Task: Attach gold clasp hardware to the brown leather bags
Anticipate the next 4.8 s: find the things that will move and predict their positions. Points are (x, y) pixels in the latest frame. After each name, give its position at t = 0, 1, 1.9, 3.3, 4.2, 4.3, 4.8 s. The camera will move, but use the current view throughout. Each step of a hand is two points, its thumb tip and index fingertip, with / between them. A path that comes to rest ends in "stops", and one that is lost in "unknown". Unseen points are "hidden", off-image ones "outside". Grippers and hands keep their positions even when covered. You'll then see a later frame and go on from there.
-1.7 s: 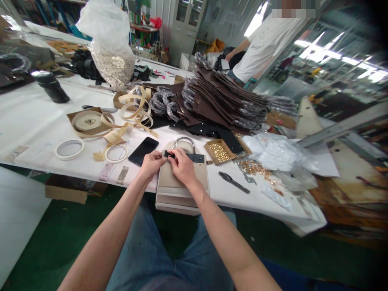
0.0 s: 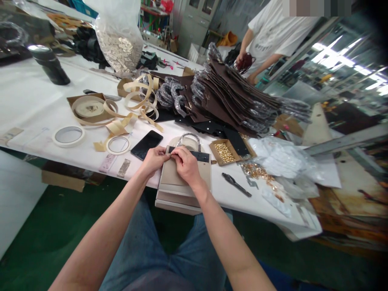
long dark metal hand tool: (236, 184) (236, 184) (236, 184) (186, 148) (181, 142) (180, 141) (174, 140)
right hand: (175, 155)/(171, 157) (176, 155)/(172, 153) (183, 152)/(177, 143) (187, 130)/(185, 149) (195, 108)/(194, 131) (196, 106)/(194, 128) (183, 111)/(183, 132)

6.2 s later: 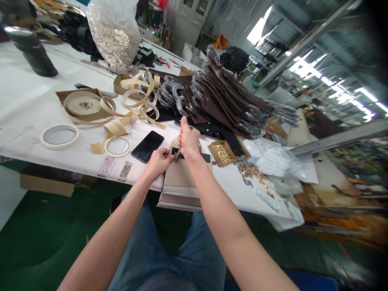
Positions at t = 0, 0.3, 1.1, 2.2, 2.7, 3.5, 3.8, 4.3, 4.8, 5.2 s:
long dark metal hand tool: (181, 148) (180, 150) (187, 156) (186, 146) (246, 185) stops
small slotted metal plate: hidden hidden hidden hidden hidden hidden hidden hidden (251, 181) (261, 179)
left hand: (177, 157)/(172, 158) (176, 157)/(173, 158) (176, 156)/(173, 159) (176, 155)/(174, 158) (183, 156)/(178, 158) (187, 153)/(178, 142) (212, 158)/(205, 146) (212, 161)/(208, 153) (211, 161)/(209, 157) (210, 162)/(209, 158)
right hand: (183, 113)/(185, 132) (176, 114)/(179, 128) (187, 142)/(183, 158) (185, 130)/(181, 148) (238, 152)/(235, 165) (217, 163)/(215, 164) (215, 164)/(216, 159) (237, 169)/(235, 164) (251, 183)/(250, 179) (262, 181)/(258, 178)

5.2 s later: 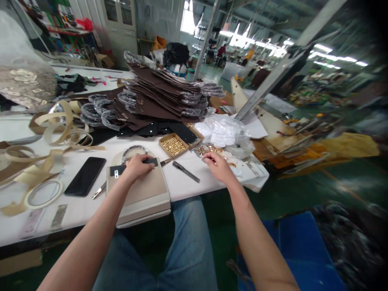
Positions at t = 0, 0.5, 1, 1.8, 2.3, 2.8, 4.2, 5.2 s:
long dark metal hand tool: (186, 171) (186, 171) (186, 171) (186, 171) (186, 171) (186, 171) (186, 171) (182, 164)
small slotted metal plate: (203, 158) (159, 165) (150, 164) (151, 164) (154, 162) (150, 164) stops
right hand: (204, 159)/(201, 159) (161, 164)/(157, 165) (152, 170)/(146, 163) (150, 167)/(148, 167) (152, 163)/(151, 159) (149, 164)/(147, 163) (149, 173)/(149, 168) (179, 153)/(180, 153)

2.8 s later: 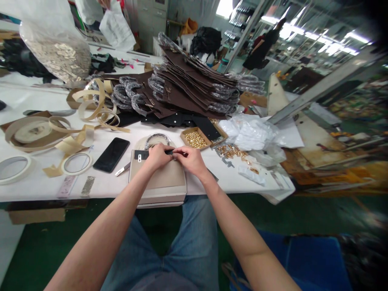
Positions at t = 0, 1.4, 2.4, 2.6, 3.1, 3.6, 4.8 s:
long dark metal hand tool: (213, 175) (213, 175) (209, 161) (197, 158) (174, 149) (168, 149) (172, 148)
right hand: (175, 154)/(172, 153) (174, 163)/(174, 158) (210, 149)/(210, 149) (210, 136)/(204, 148) (178, 130)/(182, 149) (171, 134)/(175, 150) (170, 117)/(174, 133)

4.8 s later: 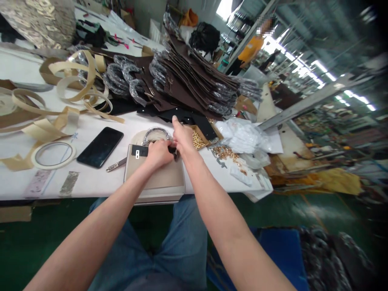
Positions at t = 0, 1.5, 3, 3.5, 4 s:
long dark metal hand tool: (178, 145) (178, 140) (211, 161) (212, 166) (213, 172)
left hand: (172, 154)/(173, 149) (173, 155)/(174, 150) (172, 154)/(175, 149) (175, 157)/(177, 143) (122, 193)/(124, 184)
right hand: (176, 111)/(177, 129) (172, 109)/(178, 128) (216, 128)/(214, 144) (200, 156)/(206, 148) (175, 167)/(173, 159)

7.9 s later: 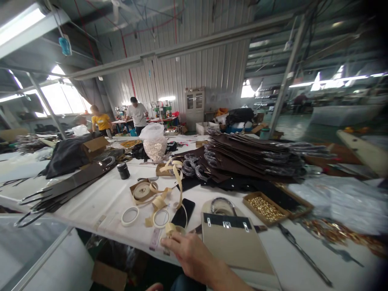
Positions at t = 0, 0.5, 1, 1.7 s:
curled beige tape strip: (176, 206) (174, 213) (176, 207) (172, 236)
right hand: (176, 252)/(162, 243) (168, 261)/(162, 260) (176, 240)/(165, 240) (181, 241)/(175, 240)

